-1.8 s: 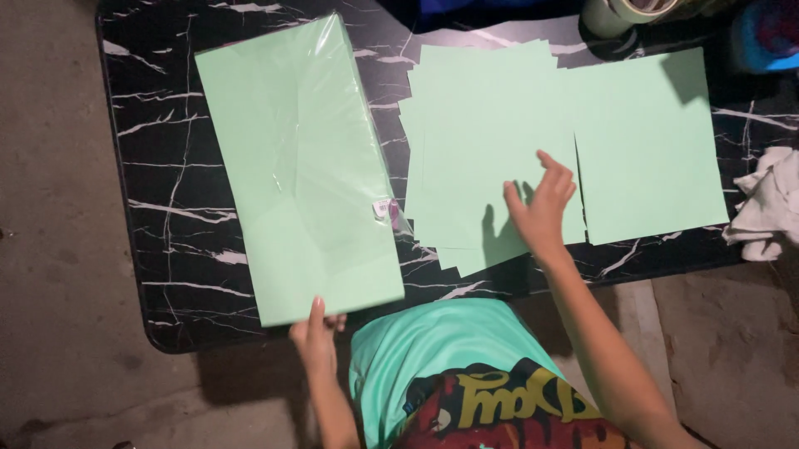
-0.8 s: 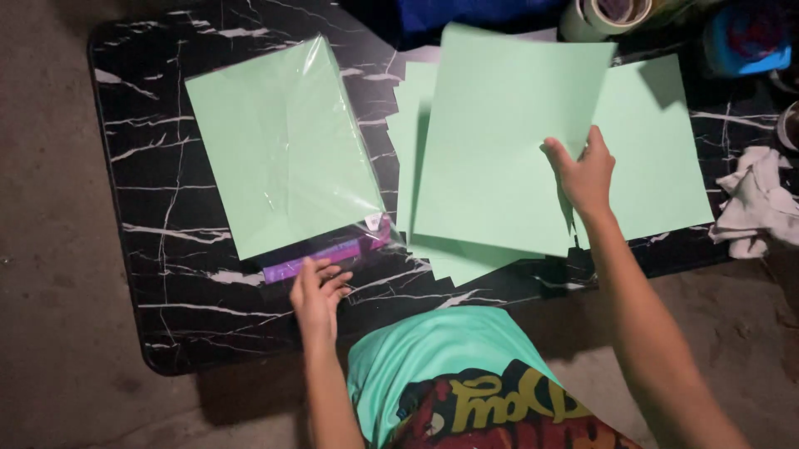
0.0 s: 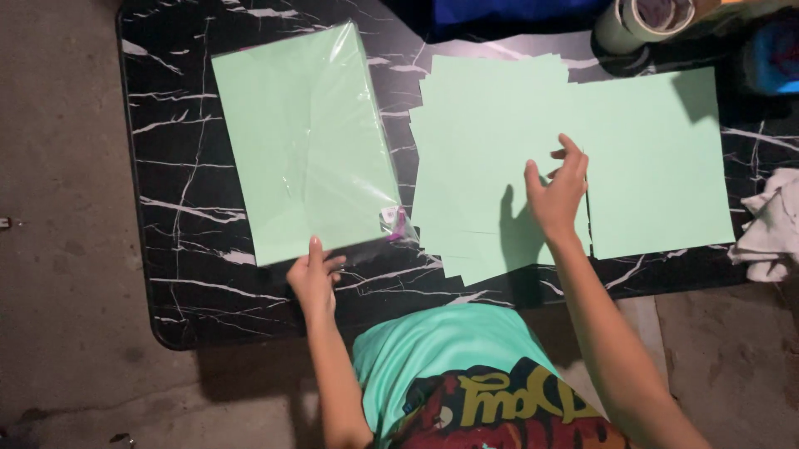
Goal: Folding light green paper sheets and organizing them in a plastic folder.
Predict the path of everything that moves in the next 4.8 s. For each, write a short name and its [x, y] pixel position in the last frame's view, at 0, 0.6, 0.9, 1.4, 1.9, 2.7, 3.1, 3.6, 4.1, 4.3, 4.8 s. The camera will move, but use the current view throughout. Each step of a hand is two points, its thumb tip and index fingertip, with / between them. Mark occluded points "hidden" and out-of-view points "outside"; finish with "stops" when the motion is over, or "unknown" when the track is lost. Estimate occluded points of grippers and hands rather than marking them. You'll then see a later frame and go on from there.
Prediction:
light green paper sheet: [312, 156] [293, 295] [344, 323] [499, 176] [484, 149] [484, 149] hidden hidden hidden hidden hidden
light green paper sheet: hidden hidden [296, 138] [296, 138] [313, 154] [345, 355] [505, 174] [483, 167] [483, 167] [483, 167] hidden
light green paper sheet: hidden hidden hidden hidden hidden [284, 146] [284, 146] [301, 153] [313, 296] [324, 344] [490, 163]
left hand: [315, 241]/[329, 252] [250, 356]/[253, 345] [307, 382]/[294, 338] [302, 222]/[323, 233] [313, 238]/[330, 249] [274, 356]/[296, 352] [303, 229]/[320, 239] [324, 228]/[334, 237] [290, 359]/[291, 360] [277, 368]/[284, 360] [314, 217]/[335, 238]
right hand: [531, 166]/[566, 139] [397, 300]/[392, 258] [459, 246]/[455, 236] [567, 164]/[569, 165] [526, 177]/[551, 153] [435, 288]/[430, 262] [562, 158]/[564, 165] [564, 166]/[580, 147] [407, 275]/[394, 244] [416, 269]/[401, 256] [547, 166]/[557, 165]

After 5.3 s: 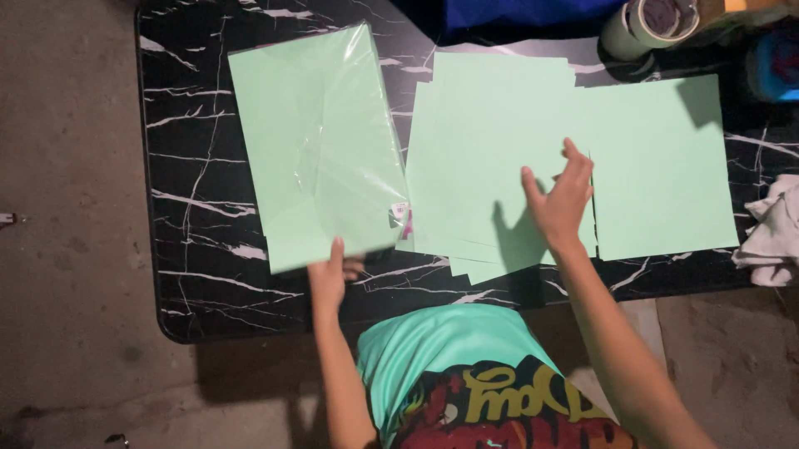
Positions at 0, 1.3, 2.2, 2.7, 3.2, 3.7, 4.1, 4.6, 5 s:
light green paper sheet: [325, 162] [498, 160] [489, 143] [489, 143] [489, 143] [489, 143] hidden hidden hidden
light green paper sheet: hidden [319, 141] [334, 181] [332, 202] [300, 322] [378, 213] [518, 149] [494, 152] [494, 152]
light green paper sheet: hidden hidden hidden hidden hidden [310, 127] [310, 127] [318, 144] [324, 155]
left hand: [336, 241]/[343, 241] [329, 221]/[339, 236] [334, 274]/[353, 287] [333, 292]/[340, 297] [281, 383]/[285, 354] [357, 209]/[403, 185] [331, 238]/[340, 238] [315, 227]/[332, 237] [321, 248]/[333, 253]
right hand: [525, 172]/[571, 142] [544, 180]/[573, 172] [425, 257]/[425, 205] [436, 247]/[441, 200] [394, 291]/[381, 240] [466, 220]/[461, 207] [575, 156]/[580, 153] [537, 192]/[560, 170] [502, 201]/[518, 177]

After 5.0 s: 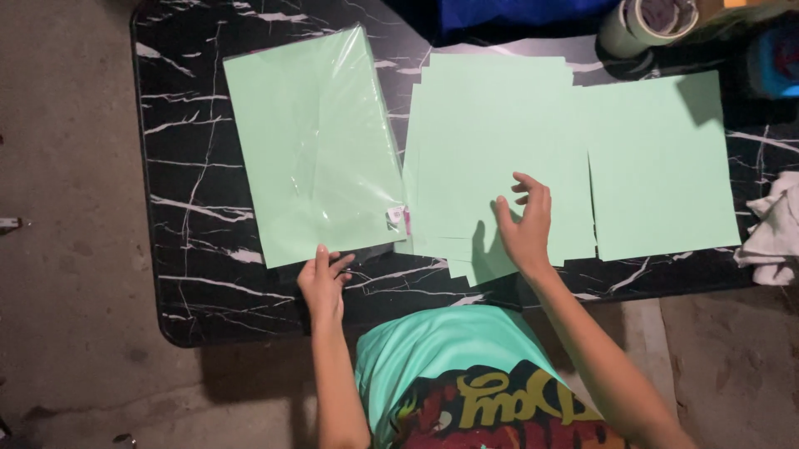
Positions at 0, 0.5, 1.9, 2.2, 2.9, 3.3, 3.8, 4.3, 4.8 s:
light green paper sheet: [320, 156] [323, 211] [477, 152] [477, 152] [477, 152] hidden hidden hidden hidden
light green paper sheet: hidden hidden [320, 167] [318, 187] [359, 249] [507, 174] [487, 184] stops
light green paper sheet: hidden hidden hidden hidden [305, 136] [305, 136] [316, 146] [326, 210] [317, 222]
left hand: [320, 247]/[332, 252] [319, 305]/[314, 298] [334, 245]/[334, 240] [318, 276]/[328, 275] [292, 401]/[336, 340] [314, 233]/[334, 238] [327, 225]/[337, 236] [330, 296]/[330, 290] [320, 304]/[308, 295]
right hand: [499, 200]/[516, 176] [474, 216]/[490, 185] [548, 171]/[586, 145] [443, 236]/[451, 202] [437, 237]/[428, 227] [556, 186]/[576, 178] [550, 183]/[603, 156] [470, 204]/[496, 169] [398, 274]/[381, 260]

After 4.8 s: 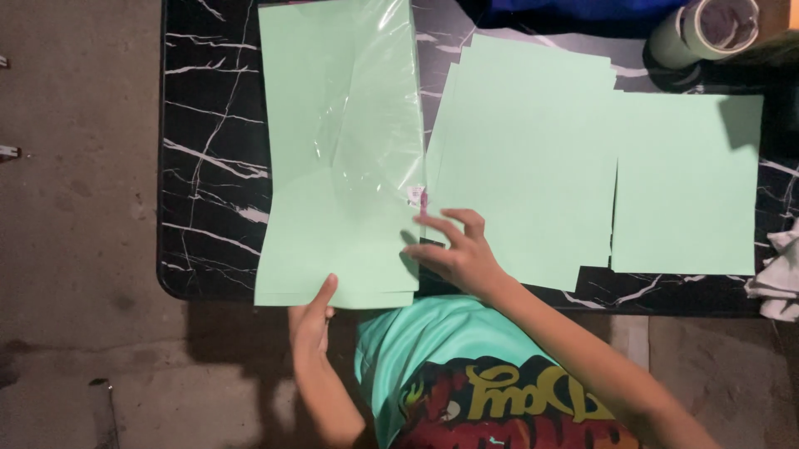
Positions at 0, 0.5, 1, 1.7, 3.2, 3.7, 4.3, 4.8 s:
light green paper sheet: [342, 193] [317, 252] [514, 194] [508, 291] hidden hidden hidden hidden
light green paper sheet: [340, 299] [304, 346] [403, 276] [516, 197] hidden hidden hidden hidden
stack of light green paper: [524, 162] [524, 162] [524, 162] [524, 162] [509, 180] [507, 186] [512, 195] [534, 192]
left hand: [333, 278]/[320, 267] [241, 322]/[261, 317] unknown
right hand: [420, 259]/[408, 242] [405, 296]/[400, 282] [606, 130]/[606, 133] [559, 218]/[572, 199] [539, 177]/[575, 172] [543, 171]/[584, 165] [533, 200]/[574, 185] [570, 192]/[595, 173]

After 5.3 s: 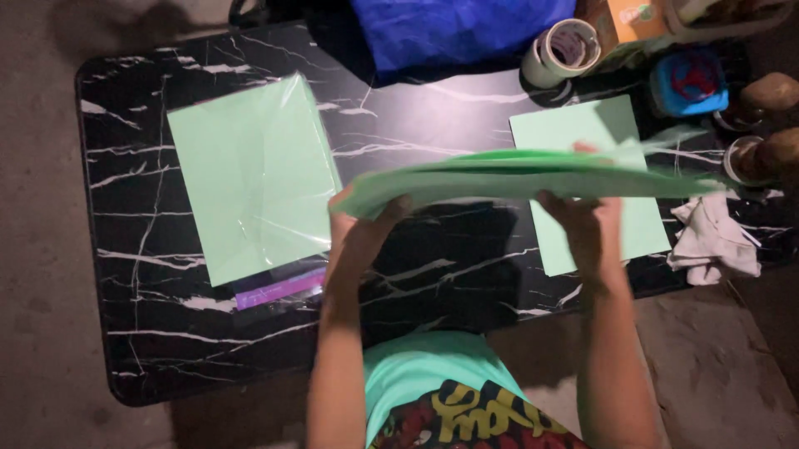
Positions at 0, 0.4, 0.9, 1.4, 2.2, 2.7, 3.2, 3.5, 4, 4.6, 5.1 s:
stack of light green paper: [499, 181] [527, 177] [520, 179] [486, 138] [498, 136] [494, 140] [488, 142] [497, 157] [500, 153] [477, 126] [472, 139]
left hand: [409, 196]/[406, 179] [423, 187]/[422, 168] [447, 200]/[406, 141] [417, 165]/[400, 140] [431, 92]/[403, 108] [396, 79]/[392, 81] [434, 132]/[415, 132] [435, 163]/[419, 153] [429, 186]/[422, 175] [411, 202]/[410, 191] [415, 177]/[407, 165]
right hand: [545, 188]/[569, 150] [537, 192]/[550, 178] [531, 199]/[541, 184] [510, 174]/[519, 161] [627, 124]/[589, 130] [610, 117]/[603, 106] [519, 153]/[520, 148] [517, 175]/[521, 172] [499, 191]/[502, 189] [488, 203]/[487, 193] [500, 199]/[506, 184]

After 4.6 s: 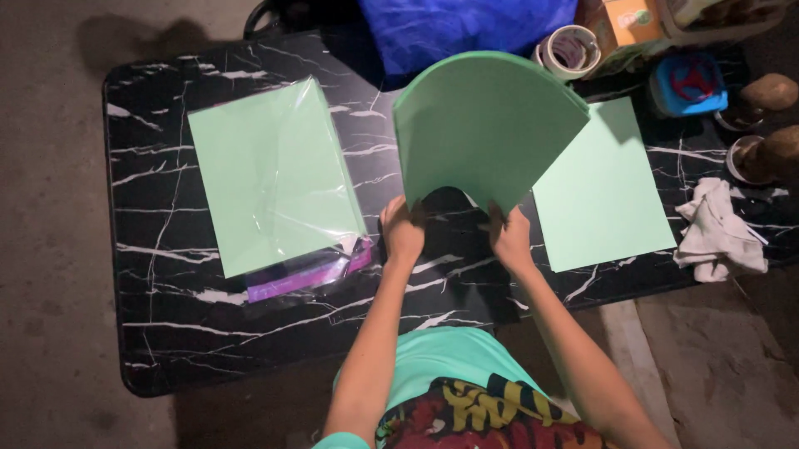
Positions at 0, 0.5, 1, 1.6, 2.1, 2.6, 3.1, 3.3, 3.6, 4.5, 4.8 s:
stack of light green paper: [481, 131] [476, 141] [503, 168] [484, 171] [480, 167] [475, 157] [483, 150] [480, 138] [483, 156] [475, 236] [495, 184]
left hand: [418, 205]/[417, 195] [421, 177]/[414, 167] [435, 181]/[412, 149] [401, 146]/[405, 146] [395, 133]/[389, 120] [414, 164]/[405, 159] [422, 168]/[405, 157] [417, 171]/[405, 163] [420, 180]/[410, 174] [423, 230]/[428, 214] [441, 221]/[438, 196]
right hand: [493, 206]/[492, 197] [505, 201]/[510, 187] [516, 196]/[531, 182] [620, 137]/[573, 152] [594, 133]/[579, 122] [507, 172]/[509, 169] [495, 180]/[497, 191] [500, 177]/[499, 187] [499, 185]/[502, 193] [520, 175]/[590, 118] [487, 141]/[490, 120]

